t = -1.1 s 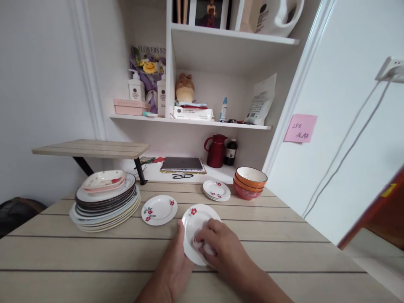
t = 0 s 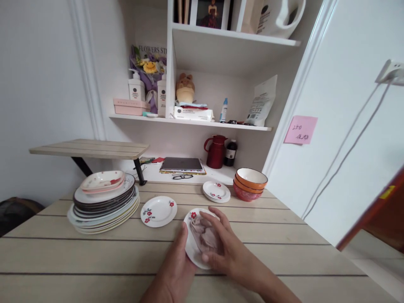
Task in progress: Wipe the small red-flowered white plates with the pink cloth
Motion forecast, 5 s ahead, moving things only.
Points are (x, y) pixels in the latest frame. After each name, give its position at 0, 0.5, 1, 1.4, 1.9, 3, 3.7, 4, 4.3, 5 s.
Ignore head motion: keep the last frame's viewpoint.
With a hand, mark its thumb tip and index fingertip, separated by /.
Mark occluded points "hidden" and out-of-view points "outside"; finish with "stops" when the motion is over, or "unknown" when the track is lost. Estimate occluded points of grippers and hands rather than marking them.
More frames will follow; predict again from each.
small red-flowered white plate: (201, 239) (205, 241) (208, 246) (205, 243) (199, 236) (205, 234) (201, 232) (201, 232) (200, 230) (198, 232)
pink cloth: (206, 237) (207, 244) (205, 233) (210, 227) (199, 235) (202, 223) (198, 240) (206, 226) stops
left hand: (188, 221)/(204, 218) (191, 221)/(212, 222) (190, 224)/(209, 222) (196, 226)/(199, 218) (191, 223)/(198, 217) (191, 219)/(199, 214) (190, 217)/(204, 218) (191, 217)/(200, 211) (190, 216)/(201, 211) (189, 219)/(194, 211)
right hand: (207, 258)/(201, 218) (219, 253)/(197, 228) (211, 233)/(200, 219) (217, 228)/(207, 217) (202, 236)/(192, 226) (208, 223)/(199, 215) (205, 239)/(195, 229) (213, 224)/(204, 214) (211, 229)/(202, 219) (214, 230)/(204, 223)

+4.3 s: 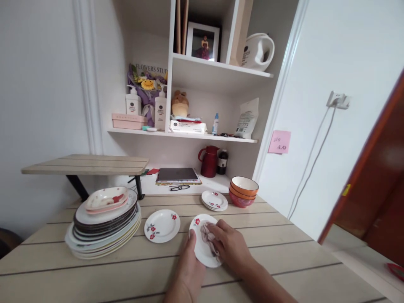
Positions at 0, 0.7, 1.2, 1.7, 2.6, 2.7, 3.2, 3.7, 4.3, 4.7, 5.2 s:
small red-flowered white plate: (206, 241) (205, 243) (206, 248) (212, 261) (208, 256) (201, 251) (203, 252) (205, 255) (203, 255) (215, 267) (206, 256)
pink cloth: (210, 237) (209, 238) (213, 240) (203, 246) (212, 238) (215, 241) (202, 251) (199, 257) (209, 262) (208, 237) (199, 264)
left hand: (196, 227)/(204, 222) (196, 231)/(198, 222) (204, 240)/(202, 228) (205, 244)/(213, 239) (200, 242)/(208, 232) (194, 240)/(201, 230) (193, 239)/(205, 231) (192, 239)/(208, 233) (188, 239)/(207, 230) (194, 241)/(215, 237) (186, 238)/(208, 233)
right hand: (216, 238)/(206, 229) (219, 239)/(209, 233) (219, 243)/(208, 231) (212, 247)/(201, 234) (219, 241)/(210, 230) (222, 242)/(212, 233) (212, 256)/(199, 244) (209, 262)/(196, 251) (216, 264)/(210, 259) (213, 242)/(205, 227) (207, 265)/(197, 259)

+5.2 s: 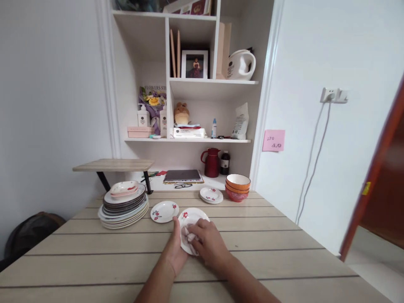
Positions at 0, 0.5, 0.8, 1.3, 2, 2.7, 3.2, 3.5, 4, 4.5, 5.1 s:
small red-flowered white plate: (194, 231) (194, 229) (197, 233) (198, 233) (196, 232) (184, 223) (198, 235) (193, 231) (199, 241) (190, 227) (195, 233)
pink cloth: (189, 236) (187, 239) (202, 221) (192, 226) (194, 227) (190, 240) (190, 239) (199, 229) (194, 234) (195, 232) (201, 228)
left hand: (179, 216)/(197, 216) (180, 216)/(197, 215) (185, 217)/(200, 215) (186, 218)/(201, 216) (187, 218)/(199, 215) (176, 216)/(190, 213) (184, 217)/(201, 217) (179, 216)/(199, 214) (186, 217)/(205, 217) (178, 215)/(196, 213) (182, 216)/(200, 213)
right hand: (195, 237)/(188, 233) (193, 240)/(185, 231) (205, 223)/(199, 214) (199, 230)/(191, 218) (200, 230)/(194, 220) (196, 240)/(188, 235) (194, 236)/(186, 228) (204, 228)/(197, 220) (198, 231)/(191, 219) (200, 232)/(193, 225) (205, 225)/(199, 215)

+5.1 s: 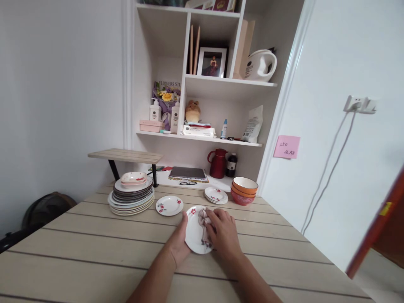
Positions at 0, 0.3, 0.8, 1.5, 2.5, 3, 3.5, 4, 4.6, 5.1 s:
small red-flowered white plate: (199, 229) (186, 217) (190, 221) (191, 221) (205, 236) (199, 227) (193, 223) (191, 221) (196, 226) (200, 230)
pink cloth: (205, 225) (194, 230) (209, 220) (191, 236) (205, 219) (196, 234) (206, 223) (202, 226) (195, 239) (199, 224)
left hand: (188, 211)/(205, 211) (176, 208)/(191, 205) (181, 210)/(190, 210) (185, 211)/(198, 210) (194, 215)/(209, 215) (186, 211)/(204, 212) (185, 211)/(196, 208) (182, 210)/(195, 208) (183, 210)/(201, 215) (187, 211)/(205, 210)
right hand: (209, 223)/(204, 212) (199, 233)/(192, 224) (216, 224)/(208, 213) (198, 235)/(190, 230) (210, 223)/(205, 216) (201, 236)/(193, 232) (212, 227)/(207, 222) (209, 234)/(202, 229) (203, 247)/(194, 245) (203, 225)/(198, 218)

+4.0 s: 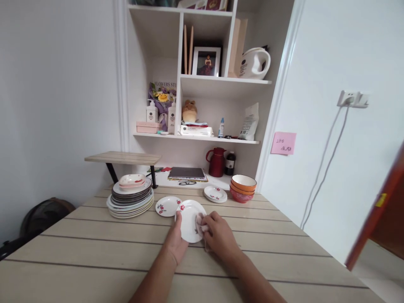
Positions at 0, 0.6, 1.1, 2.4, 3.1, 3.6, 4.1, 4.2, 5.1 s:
small red-flowered white plate: (191, 221) (196, 225) (200, 230) (201, 233) (199, 228) (201, 230) (197, 226) (197, 227) (200, 229)
pink cloth: (202, 226) (196, 239) (199, 223) (200, 221) (199, 222) (195, 234) (206, 243) (204, 249) (193, 237)
left hand: (182, 211)/(195, 207) (183, 210)/(201, 215) (186, 211)/(205, 209) (189, 212)/(206, 211) (187, 212)/(205, 212) (187, 211)/(205, 213) (185, 211)/(203, 212) (185, 211)/(203, 213) (185, 212)/(203, 216)
right hand: (209, 233)/(202, 228) (204, 246)/(195, 245) (203, 224)/(198, 218) (207, 227)/(198, 221) (205, 226)/(199, 222) (200, 236)/(194, 231) (207, 235)/(203, 231) (203, 239)/(199, 236) (201, 242)/(190, 240)

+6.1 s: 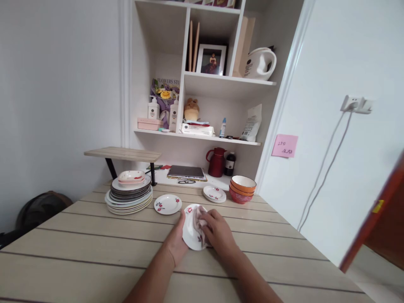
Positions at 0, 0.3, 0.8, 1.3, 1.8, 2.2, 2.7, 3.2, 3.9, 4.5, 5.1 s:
small red-flowered white plate: (196, 226) (196, 227) (198, 229) (203, 238) (199, 230) (192, 223) (196, 228) (189, 220) (200, 229) (205, 222) (206, 224)
pink cloth: (200, 222) (204, 248) (204, 224) (200, 218) (191, 235) (199, 239) (193, 225) (196, 222) (206, 230) (208, 223) (207, 226)
left hand: (187, 210)/(203, 210) (184, 209)/(203, 212) (187, 211)/(204, 211) (187, 212)/(208, 214) (183, 210)/(203, 212) (178, 207)/(199, 208) (196, 218)/(198, 211) (188, 212)/(189, 207) unknown
right hand: (205, 227)/(199, 221) (204, 240)/(201, 239) (206, 223)/(203, 219) (203, 220)/(199, 213) (194, 234)/(188, 228) (201, 234)/(197, 232) (192, 241)/(189, 216) (217, 208)/(210, 208) (204, 219)/(197, 219) (212, 213)/(204, 214) (211, 214)/(203, 215)

